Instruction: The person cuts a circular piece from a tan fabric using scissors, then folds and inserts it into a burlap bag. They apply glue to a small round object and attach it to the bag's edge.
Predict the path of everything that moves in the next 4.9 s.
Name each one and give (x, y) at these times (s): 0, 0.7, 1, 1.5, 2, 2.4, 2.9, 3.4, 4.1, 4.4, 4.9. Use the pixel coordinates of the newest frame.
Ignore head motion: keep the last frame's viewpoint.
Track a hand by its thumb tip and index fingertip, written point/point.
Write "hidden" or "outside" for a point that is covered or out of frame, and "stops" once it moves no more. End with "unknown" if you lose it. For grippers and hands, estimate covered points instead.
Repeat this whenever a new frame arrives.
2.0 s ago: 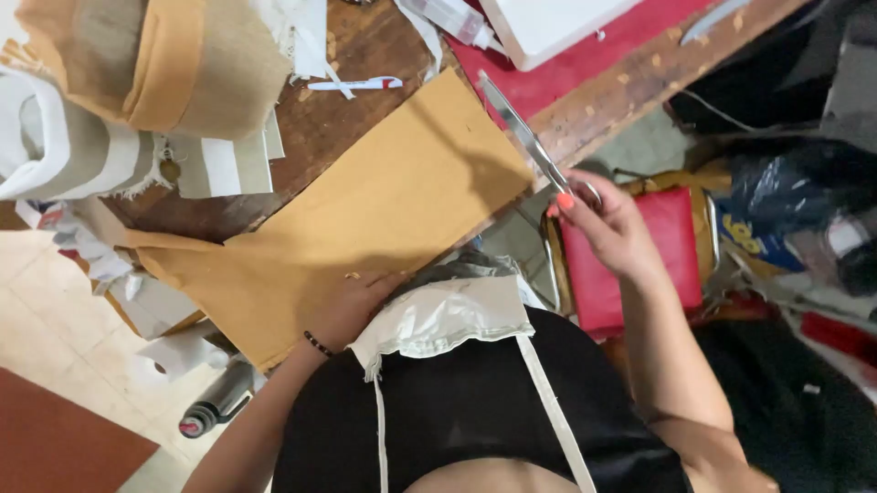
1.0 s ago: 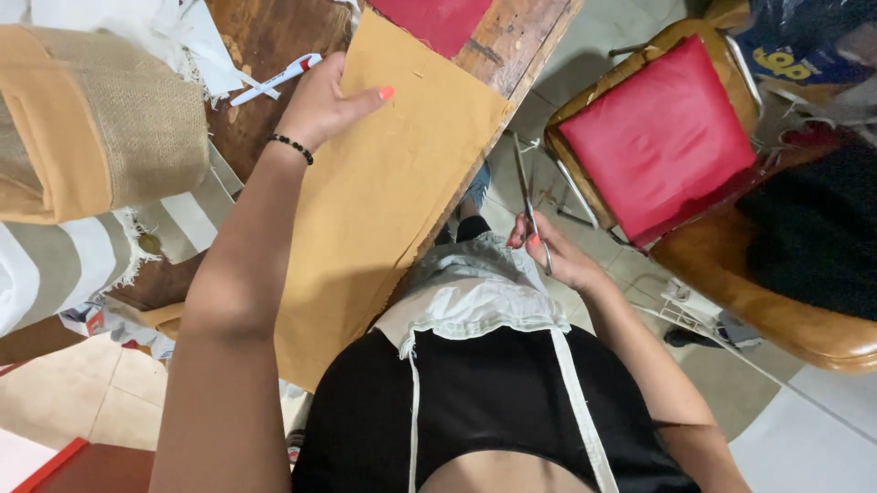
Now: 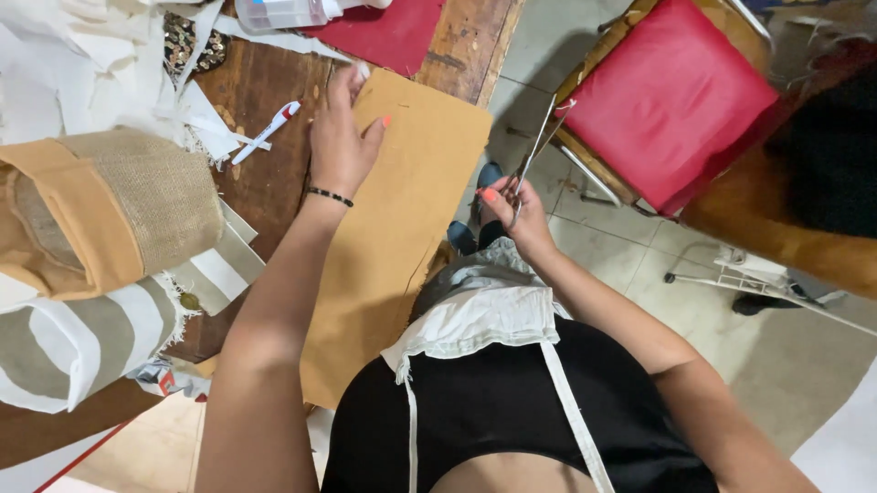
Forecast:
metal scissors: (526, 167) (501, 241) (485, 229) (478, 214) (482, 210) (488, 207) (485, 194) (493, 178) (506, 161) (498, 151) (506, 144)
tan fabric: (384, 226) (355, 227) (354, 226) (339, 237) (332, 244) (327, 251) (327, 256) (325, 262) (324, 271) (322, 274) (324, 278)
left hand: (384, 122)/(353, 67) (455, 194)/(453, 190) (458, 199)/(457, 197) (447, 196)/(449, 195) (441, 191)/(443, 195) (437, 180)/(443, 175) stops
right hand: (485, 190)/(490, 184) (493, 264)/(495, 278) (469, 246)/(473, 260) (460, 232)/(468, 252) (463, 234)/(477, 259) (473, 235)/(485, 256) (475, 218)/(488, 243) (486, 203)/(501, 227) (509, 189)/(532, 207) (500, 180)/(524, 195) (512, 174)/(536, 189)

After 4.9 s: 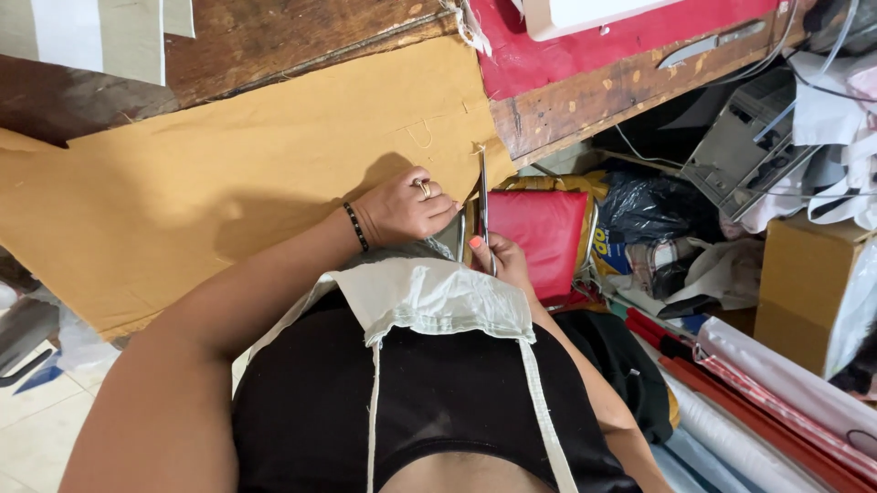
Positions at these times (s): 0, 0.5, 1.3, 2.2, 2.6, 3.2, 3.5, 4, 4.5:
metal scissors: (485, 214) (492, 202) (496, 189) (498, 174) (495, 163) (500, 144) (505, 138) (503, 118) (510, 110)
tan fabric: (247, 178) (244, 175) (251, 181) (235, 184) (200, 161) (282, 182) (292, 186) (288, 183) (284, 178)
left hand: (456, 206)/(449, 211) (455, 205)/(446, 213) (450, 204)/(440, 212) (462, 209)/(452, 206) (440, 54)/(421, 3) (444, 18)/(415, 24) (450, 13)/(403, 16) (450, 12)/(408, 21) (447, 9)/(396, 14)
right hand: (471, 238)/(474, 261) (480, 223)/(482, 245) (487, 214)/(492, 232) (491, 199)/(506, 219) (498, 198)/(507, 213) (502, 182)/(504, 189) (506, 180)/(511, 187) (504, 162)/(512, 163) (522, 151)/(524, 150)

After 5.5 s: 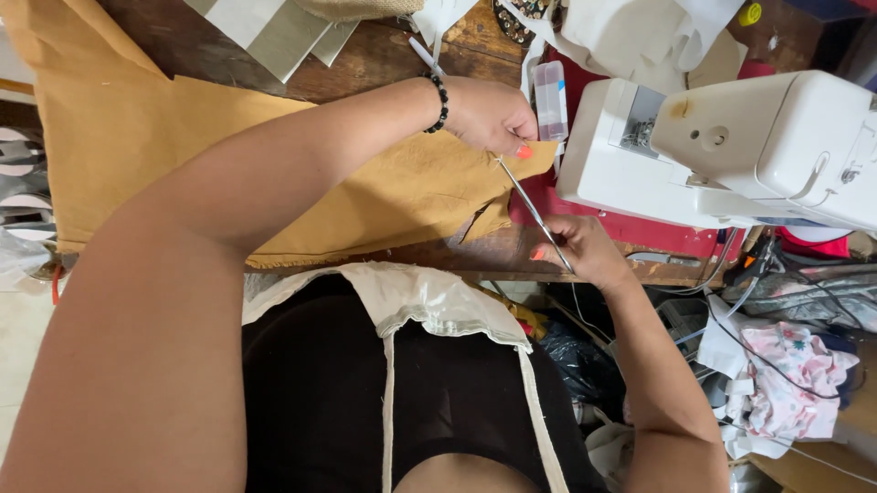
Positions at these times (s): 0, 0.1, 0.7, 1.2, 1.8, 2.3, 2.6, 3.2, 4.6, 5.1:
metal scissors: (534, 214) (533, 212) (535, 204) (536, 200) (537, 194) (527, 209) (530, 213) (373, 199) (510, 349) (527, 258)
tan fabric: (336, 205) (334, 206) (336, 209) (333, 209) (294, 188) (271, 197) (293, 196) (282, 279) (270, 188) (424, 143)
left hand: (527, 153)/(494, 147) (526, 152)/(493, 143) (526, 152)/(496, 138) (527, 153)/(498, 135) (454, 140)/(454, 116) (306, 160)/(277, 137) (214, 151)/(214, 138) (242, 260)/(240, 219) unknown
right hand: (530, 251)/(544, 254) (532, 247)/(544, 252) (530, 240)/(566, 235) (531, 235)/(573, 229) (532, 229)/(556, 234) (522, 243)/(525, 249) (526, 251)/(523, 250) (385, 233)/(408, 212) (494, 367)/(508, 369) (500, 272)/(500, 276)

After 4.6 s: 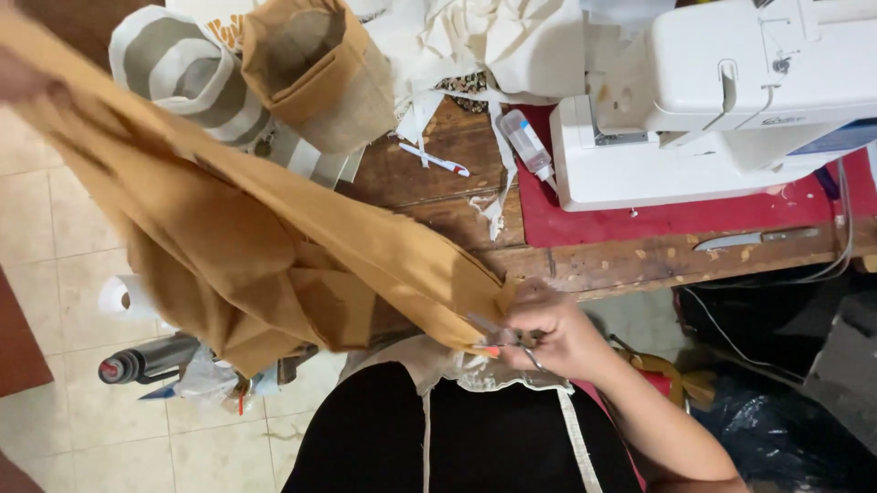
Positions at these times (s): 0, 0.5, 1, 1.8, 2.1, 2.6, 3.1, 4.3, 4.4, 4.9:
metal scissors: (504, 336) (559, 274) (551, 272) (558, 291) (577, 354) (517, 391) (522, 388) (529, 352) (530, 351) (537, 345)
tan fabric: (274, 240) (431, 208) (425, 239) (408, 208) (406, 201) (421, 204) (424, 204) (418, 236) (416, 236) (424, 228)
right hand: (491, 353)/(510, 356) (537, 294)/(541, 299) (530, 300)/(533, 309) (547, 315)/(561, 320) (555, 371)/(554, 373) (500, 413)/(493, 414) (515, 414)/(499, 420) (510, 363)/(511, 379) (512, 363)/(513, 380) (521, 367)/(525, 379)

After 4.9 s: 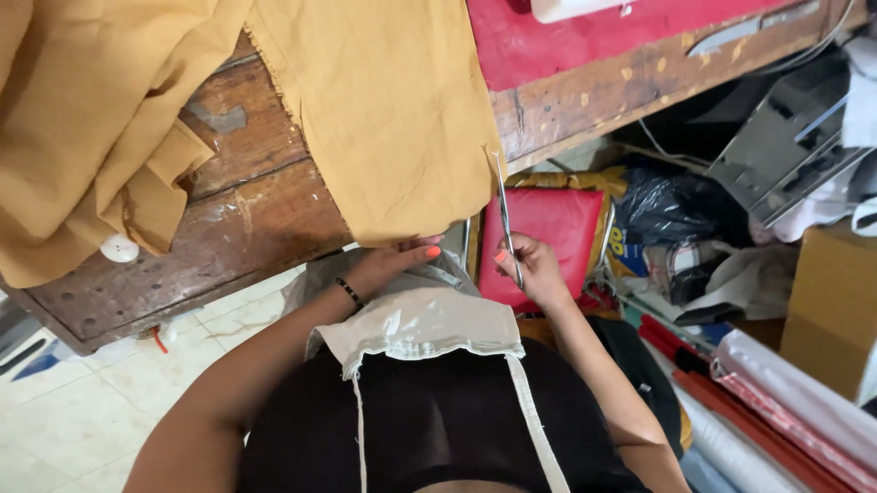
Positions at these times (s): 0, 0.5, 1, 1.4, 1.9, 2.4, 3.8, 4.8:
metal scissors: (506, 222) (515, 208) (521, 198) (522, 177) (524, 178) (530, 182) (530, 145) (512, 121)
tan fabric: (322, 89) (337, 99) (392, 124) (399, 141) (402, 136) (409, 140) (404, 150) (397, 143)
left hand: (440, 252)/(442, 236) (447, 237)/(452, 235) (466, 238)/(469, 225) (469, 239)/(473, 232) (468, 236)/(467, 222) (465, 239)/(460, 218) (464, 248)/(458, 227) (460, 253)/(454, 232)
right hand: (492, 251)/(496, 261) (503, 236)/(508, 247) (518, 231)/(522, 243) (521, 208)/(526, 221) (521, 209)/(530, 222) (527, 212)/(538, 228) (533, 176)/(548, 186) (525, 149)/(552, 157)

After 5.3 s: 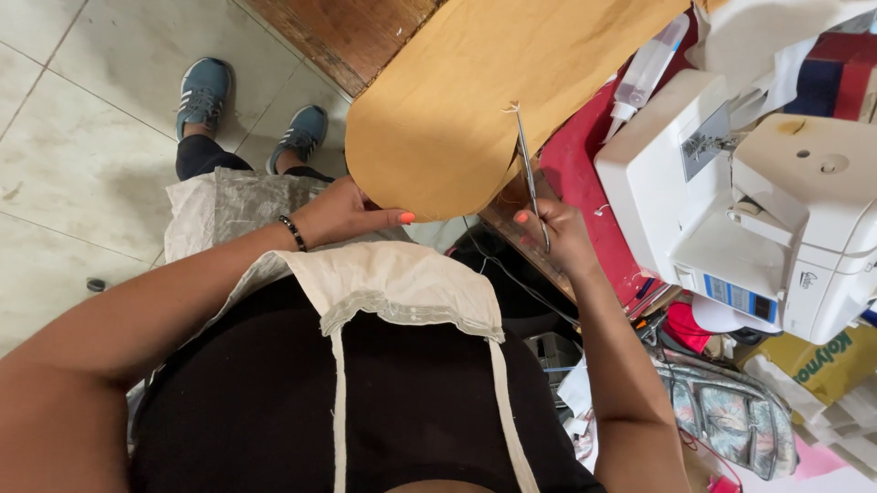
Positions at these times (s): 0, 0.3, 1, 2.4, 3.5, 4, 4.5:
metal scissors: (530, 182) (529, 158) (526, 132) (506, 88) (486, 48) (480, 37) (472, 26)
tan fabric: (486, 82) (489, 72) (515, 43) outside outside outside outside
left hand: (408, 220)/(413, 199) (412, 199)/(416, 174) (392, 181)/(395, 163) (336, 147)/(336, 116) (285, 111)/(284, 71) (272, 96)/(270, 58) (256, 85)/(249, 42)
right hand: (516, 214)/(520, 230) (519, 195)/(521, 209) (520, 171)/(523, 186) (506, 133)/(517, 152) (491, 99)/(506, 120) (488, 90)/(506, 103) (480, 85)/(501, 99)

